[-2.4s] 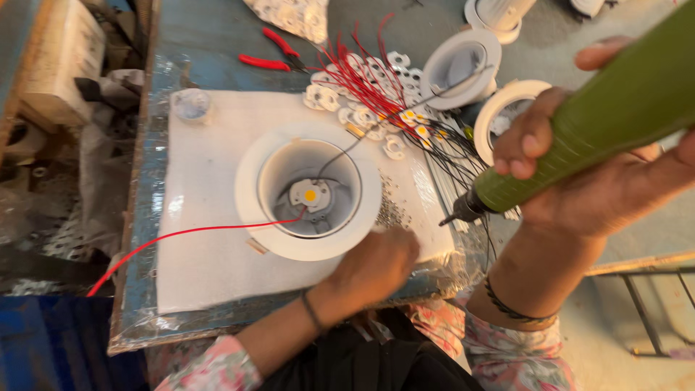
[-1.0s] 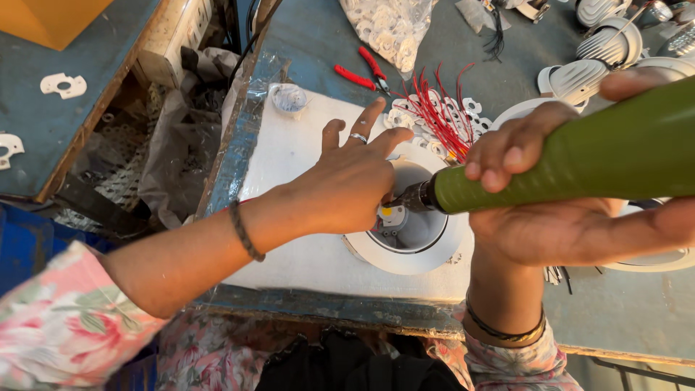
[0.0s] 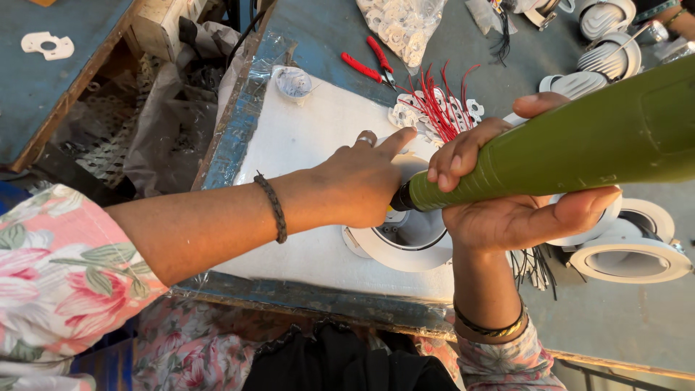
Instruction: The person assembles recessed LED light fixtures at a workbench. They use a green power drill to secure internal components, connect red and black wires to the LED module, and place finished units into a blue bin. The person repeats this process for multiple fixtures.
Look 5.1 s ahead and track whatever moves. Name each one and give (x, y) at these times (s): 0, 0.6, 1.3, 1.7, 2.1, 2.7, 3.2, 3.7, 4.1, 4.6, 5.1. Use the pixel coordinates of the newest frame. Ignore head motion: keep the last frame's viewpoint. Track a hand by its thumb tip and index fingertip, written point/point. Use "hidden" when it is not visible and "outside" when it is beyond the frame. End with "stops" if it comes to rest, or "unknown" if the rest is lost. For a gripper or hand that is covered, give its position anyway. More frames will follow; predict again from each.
green electric screwdriver: (554, 147) (494, 205) hidden hidden hidden hidden hidden hidden hidden hidden hidden
red and black lead wires: (409, 216) (409, 216) (409, 216) (383, 297) (407, 278) (435, 225) (458, 248) (453, 239) (439, 219) (393, 250) (398, 249)
left hand: (371, 202)/(379, 194) (378, 197)/(396, 149) (404, 182)/(404, 147) (409, 192)/(407, 154) (398, 190)/(393, 156) (396, 178)/(386, 155) (398, 180)/(390, 153) (405, 182)/(398, 153) (407, 176)/(401, 150) (400, 181)/(393, 158) (398, 184)/(391, 155)
right hand: (618, 207)/(517, 123) (642, 278)/(523, 178) (507, 190)/(513, 186) (410, 233)/(427, 223) (419, 252)/(430, 221) (433, 234)/(432, 224) (506, 296)/(498, 290) (499, 292)/(495, 283) (466, 245)/(463, 237) (406, 250)/(397, 249) (405, 249)/(397, 247)

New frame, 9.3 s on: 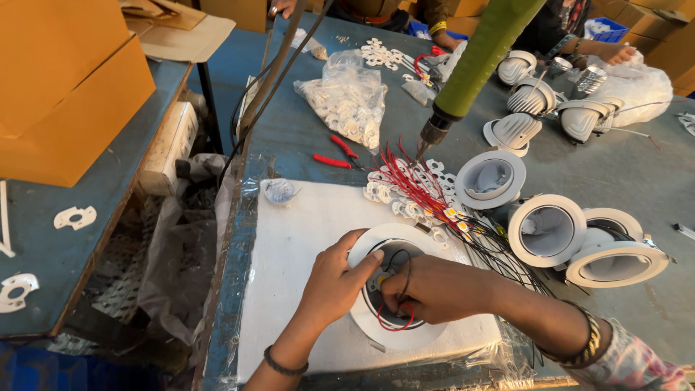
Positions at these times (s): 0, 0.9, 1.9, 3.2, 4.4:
red and black lead wires: (395, 317) (394, 312) (404, 299) (407, 308) (401, 315)
right hand: (407, 312)/(404, 311) (416, 320)/(412, 317) (398, 295)/(394, 287) (392, 302)/(386, 289) (396, 303)/(388, 297)

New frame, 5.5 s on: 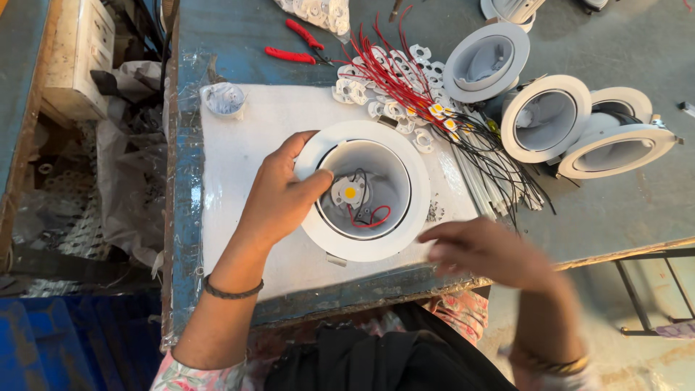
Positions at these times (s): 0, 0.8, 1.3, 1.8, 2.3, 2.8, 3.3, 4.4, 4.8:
red and black lead wires: (369, 215) (397, 293) (368, 291) (370, 294) (364, 282) (377, 300) (364, 286) (372, 269) (395, 265)
white insulating sleeve: hidden hidden hidden hidden hidden hidden hidden (461, 179) (474, 228)
left hand: (327, 174)/(329, 136) (332, 177)/(331, 140) (332, 177)/(333, 140) (327, 178)/(328, 142) (319, 164)/(317, 134) (282, 267)/(292, 253) (336, 279)/(336, 261) (385, 263)/(383, 262) (404, 258)/(409, 253)
right hand: (432, 252)/(425, 248) (417, 337)/(424, 335) (391, 255)/(388, 250) (438, 310)/(437, 297) (369, 241)/(373, 230) (369, 243)/(360, 247) (365, 251)/(360, 259) (469, 201)/(476, 199) (484, 251)/(476, 235)

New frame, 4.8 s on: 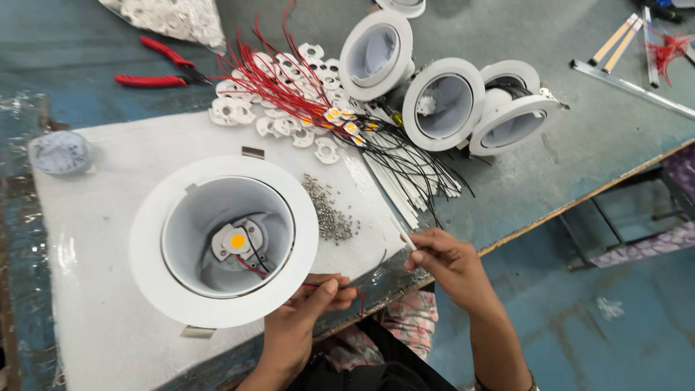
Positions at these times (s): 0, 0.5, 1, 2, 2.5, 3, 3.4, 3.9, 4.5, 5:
white recessed LED light fixture: (225, 241) (225, 241) (225, 241) (225, 241) (225, 241) (225, 241) (225, 241) (225, 241) (233, 225) (240, 227)
red and black lead wires: (331, 287) (345, 290) (358, 274) (350, 277) (346, 279) (312, 271) (287, 279) (252, 248) (257, 246) (259, 244)
white insulating sleeve: (402, 232) (426, 249) (445, 273) (427, 273) (404, 276) (339, 285) (304, 297) (349, 285) (311, 276) (268, 253)
left hand: (330, 285)/(338, 275) (390, 301)/(390, 289) (399, 274)/(400, 260) (396, 285)/(398, 279) (388, 279)/(393, 264) (321, 285)/(360, 263) (276, 283)/(298, 277) (250, 302)/(229, 275) (262, 296)/(246, 268) (265, 297)/(250, 274)
right hand: (415, 255)/(405, 239) (435, 267)/(427, 252) (454, 283)/(449, 272) (439, 277)/(434, 265) (420, 284)/(417, 271) (355, 288)/(348, 268) (322, 292)/(317, 276) (296, 279)/(299, 271) (296, 278)/(295, 260) (311, 281)/(308, 278)

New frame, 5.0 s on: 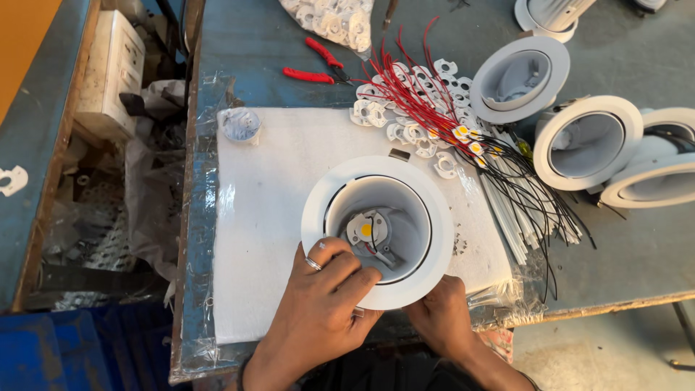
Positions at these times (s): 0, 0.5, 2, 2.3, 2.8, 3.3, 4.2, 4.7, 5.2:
white recessed LED light fixture: (377, 232) (387, 258) stops
red and black lead wires: (371, 248) hidden (433, 373) (378, 254) (442, 365) (442, 365) (442, 365) (442, 365) hidden
white insulating sleeve: (384, 258) hidden (416, 331) (417, 330) (428, 341) (428, 341) (428, 341) (428, 341) (407, 328)
left hand: (382, 300)/(377, 276) (369, 255)/(361, 264) (370, 233)/(363, 240) (366, 233)/(360, 243) (380, 242)/(370, 240) (360, 330)/(347, 268) (355, 315)/(349, 283) (377, 272)/(372, 277) (395, 266)/(386, 270)
right hand: (406, 292)/(404, 290) (409, 300)/(404, 296) (441, 346)/(430, 351) (421, 349)/(416, 351) (461, 349)/(452, 318) (404, 262)/(375, 241) (410, 258)/(378, 238) (472, 315)/(459, 310) (413, 330)/(408, 311)

